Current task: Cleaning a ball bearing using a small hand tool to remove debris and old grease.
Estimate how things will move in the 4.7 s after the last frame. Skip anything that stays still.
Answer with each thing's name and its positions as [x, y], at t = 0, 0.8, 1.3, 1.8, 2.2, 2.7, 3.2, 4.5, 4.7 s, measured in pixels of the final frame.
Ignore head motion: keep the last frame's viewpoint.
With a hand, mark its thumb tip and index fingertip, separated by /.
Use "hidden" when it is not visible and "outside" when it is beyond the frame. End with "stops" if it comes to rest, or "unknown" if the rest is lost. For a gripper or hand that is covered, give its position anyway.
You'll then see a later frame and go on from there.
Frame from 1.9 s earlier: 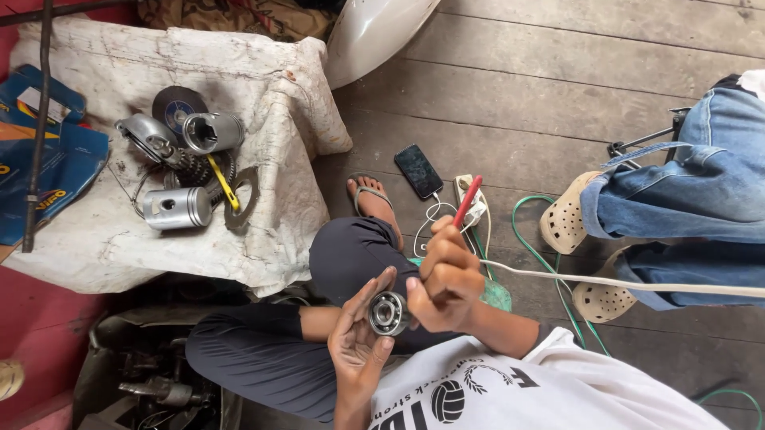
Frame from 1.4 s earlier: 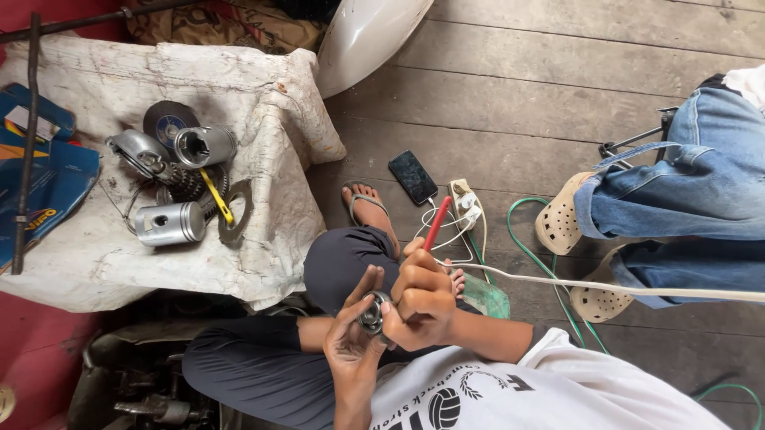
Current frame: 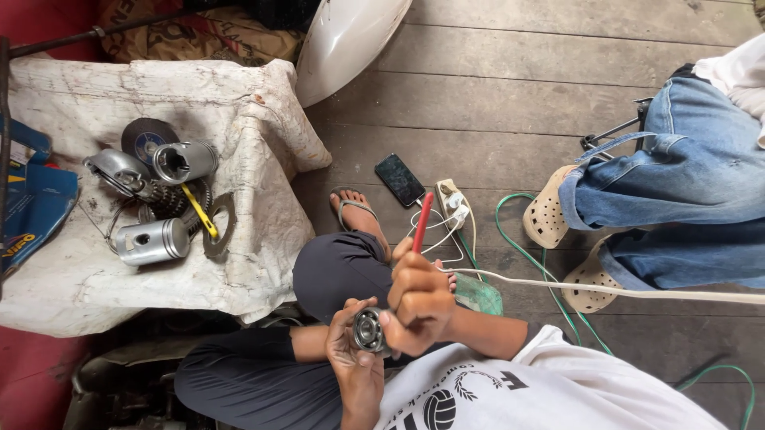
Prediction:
red-handled hand tool: [420, 235] [428, 231] [429, 219] [411, 232] [407, 225] [404, 223] [412, 205] [420, 222] [413, 235]
left hand: [366, 354]/[362, 305] [377, 347]/[364, 303] [384, 340]/[375, 297] [379, 341]/[364, 293] [387, 338]/[322, 291] [378, 337]/[335, 301] [382, 341]/[344, 307] stops
right hand: [384, 317]/[411, 323] [389, 314]/[416, 323] [388, 289]/[417, 299] [376, 310]/[403, 318] [377, 300]/[405, 308] [370, 296]/[400, 302] [369, 271]/[396, 280] [377, 283]/[404, 294] [375, 305]/[402, 315]

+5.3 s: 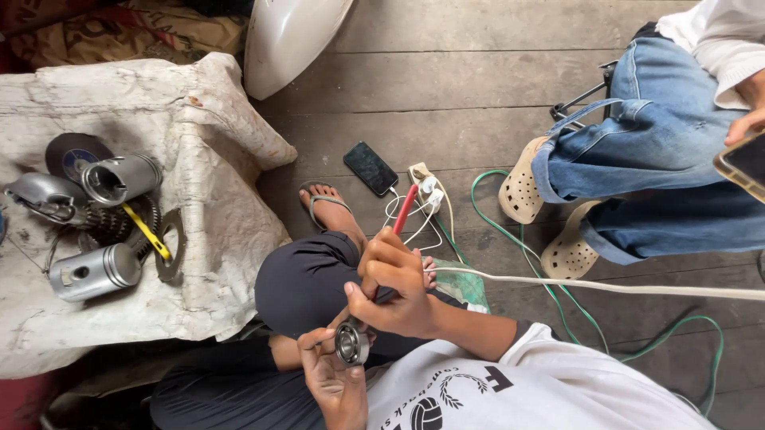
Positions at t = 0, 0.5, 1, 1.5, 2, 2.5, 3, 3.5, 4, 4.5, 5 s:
steel ball bearing: [350, 343] [347, 339] [342, 330] [346, 331] [345, 324] [348, 312] [346, 322] [340, 336] [333, 344] [343, 347] [329, 342]
red-handled hand tool: [400, 222] [388, 232] [377, 234] [392, 224] [373, 232] [395, 208] [386, 241] [375, 219] [367, 249] [352, 236] [346, 240]
left hand: [361, 361]/[330, 331] [356, 358]/[331, 331] [350, 349]/[336, 334] [352, 351]/[339, 336] [356, 339]/[343, 328] [353, 329]/[342, 322] [367, 346]/[344, 326] [363, 360]/[325, 340] [354, 362]/[312, 341] [368, 366]/[330, 334] [358, 357]/[323, 328]
right hand: [349, 288]/[378, 299] [350, 301]/[377, 309] [343, 297]/[368, 303] [352, 285]/[377, 292] [346, 302]/[374, 306] [356, 271]/[382, 280] [354, 321]/[382, 329] [342, 295]/[371, 302] [337, 335]/[366, 339] [332, 319]/[362, 323] [328, 323]/[353, 326]

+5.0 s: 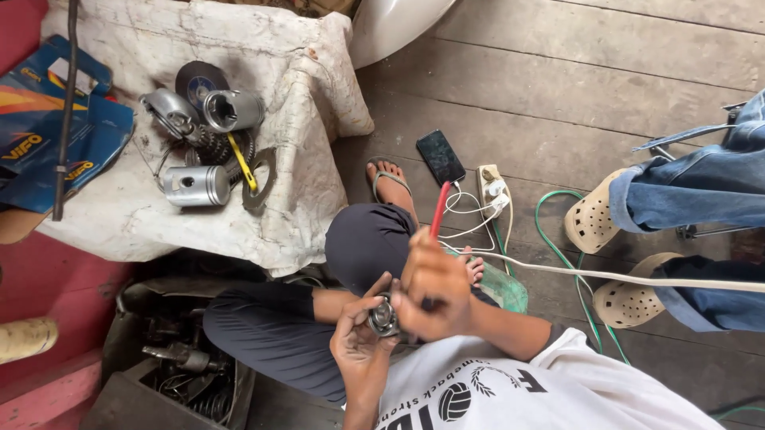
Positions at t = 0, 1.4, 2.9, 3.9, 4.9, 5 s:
steel ball bearing: [384, 317] [397, 276] [405, 302] [400, 282] [404, 290] [402, 297]
red-handled hand tool: [436, 223] [447, 191] [449, 195] [440, 204] [451, 212] [465, 191]
left hand: [408, 339]/[382, 302] [407, 292]/[399, 273] [420, 304]/[414, 287] [404, 296]/[402, 288] [412, 309]/[407, 299] [417, 319]/[402, 304]
right hand: [399, 297]/[423, 307] [396, 235]/[428, 258] [394, 271]/[429, 277] [395, 292]/[427, 286] [396, 304]/[433, 303] [405, 266]/[442, 275]

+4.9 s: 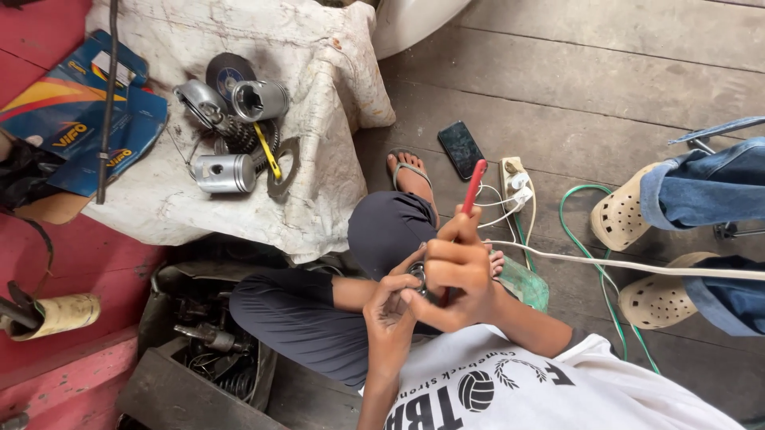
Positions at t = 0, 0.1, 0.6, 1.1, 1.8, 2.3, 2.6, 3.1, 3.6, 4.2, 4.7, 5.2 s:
steel ball bearing: [418, 279] [416, 286] [413, 269] [411, 277] [406, 280] [407, 272] [403, 277] [408, 277] [413, 276] [410, 268] [417, 273] [415, 272]
red-handled hand tool: [469, 203] [483, 182] [476, 201] [480, 186] [474, 182] [469, 191] [474, 181] [463, 183] [480, 179] [462, 193] [473, 202] [473, 205]
left hand: [426, 299]/[422, 289] [431, 309]/[416, 293] [416, 281]/[419, 278] [432, 298]/[416, 285] [424, 292]/[408, 278] [426, 292]/[410, 282] [420, 290]/[406, 276] [432, 298]/[418, 283] [424, 293]/[409, 282] [420, 290]/[406, 279] [427, 296]/[413, 282] [423, 294]/[411, 289]
right hand: [410, 294]/[448, 294] [420, 257]/[457, 266] [402, 272]/[439, 288] [409, 259]/[449, 273] [406, 250]/[444, 264] [407, 261]/[444, 275] [410, 249]/[449, 264] [409, 258]/[446, 270] [414, 250]/[454, 261] [404, 268]/[438, 276] [408, 269]/[446, 285] [404, 271]/[441, 284]

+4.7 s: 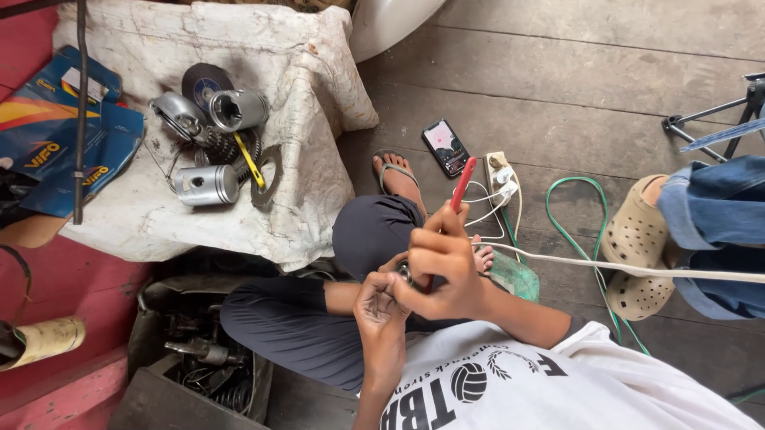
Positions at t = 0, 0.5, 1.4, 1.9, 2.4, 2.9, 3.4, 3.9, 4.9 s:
steel ball bearing: [406, 275] [404, 275] [398, 282] [399, 280] [391, 282] [397, 279] [396, 279] [399, 279] [399, 288]
red-handled hand tool: [457, 202] [457, 204] [455, 181] [451, 181] [455, 190] [452, 208] [458, 199] [467, 198] [463, 193]
left hand: [417, 297]/[402, 285] [413, 296]/[401, 292] [408, 295]/[394, 283] [405, 292]/[398, 281] [387, 294]/[394, 283] [401, 295]/[399, 282] stops
right hand: [395, 272]/[434, 286] [392, 274]/[429, 285] [386, 244]/[430, 256] [387, 245]/[430, 256] [384, 256]/[430, 269] [379, 284]/[427, 298] [386, 267]/[431, 280] [391, 265]/[435, 281] [391, 254]/[434, 271]

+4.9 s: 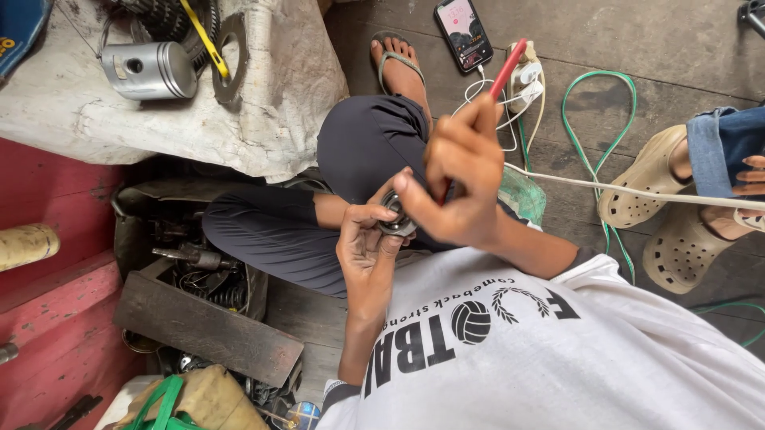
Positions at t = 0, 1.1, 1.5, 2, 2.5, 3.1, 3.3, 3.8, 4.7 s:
steel ball bearing: [398, 214] [398, 200] [404, 217] [396, 210] [407, 228] [401, 218] [403, 214] [395, 209] [415, 235]
red-handled hand tool: [496, 91] [485, 110] [507, 82] [490, 125] [517, 90] [529, 130] [516, 131] [485, 108] [496, 100]
left hand: [398, 228]/[394, 217] [399, 228]/[388, 212] [412, 236]/[399, 225] [398, 230]/[389, 225] [428, 252]/[399, 235] [410, 242]/[394, 229] [404, 236]/[398, 226] [407, 236]/[397, 216] [431, 266]/[371, 212]
right hand: [390, 175]/[444, 198] [393, 209]/[435, 223] [413, 178]/[453, 196] [395, 230]/[438, 241] [416, 189]/[461, 207] [411, 226]/[456, 243] [401, 238]/[442, 245] [405, 212]/[444, 220] [423, 204]/[459, 213]

